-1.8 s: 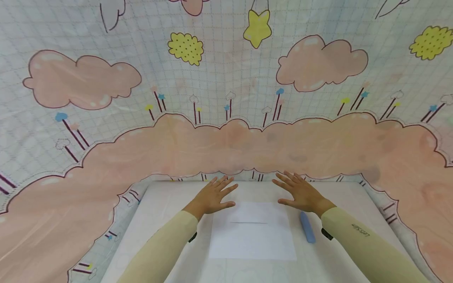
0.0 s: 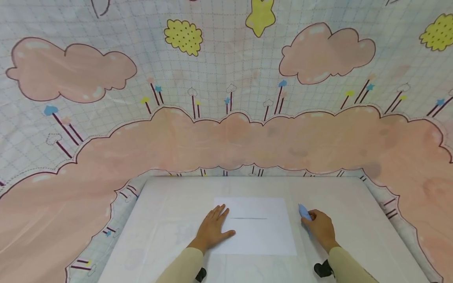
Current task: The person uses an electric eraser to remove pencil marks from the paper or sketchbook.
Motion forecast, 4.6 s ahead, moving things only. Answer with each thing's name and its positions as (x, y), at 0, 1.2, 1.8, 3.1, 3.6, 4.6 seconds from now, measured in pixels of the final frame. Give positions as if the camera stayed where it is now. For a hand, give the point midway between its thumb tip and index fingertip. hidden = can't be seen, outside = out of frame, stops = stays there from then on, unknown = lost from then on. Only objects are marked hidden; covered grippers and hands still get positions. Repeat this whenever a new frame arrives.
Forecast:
light blue electric eraser: (306, 217) (294, 212) (288, 211) (277, 218) (277, 218) (279, 221)
right hand: (300, 217) (287, 211) (280, 211) (269, 215) (270, 215) (271, 219)

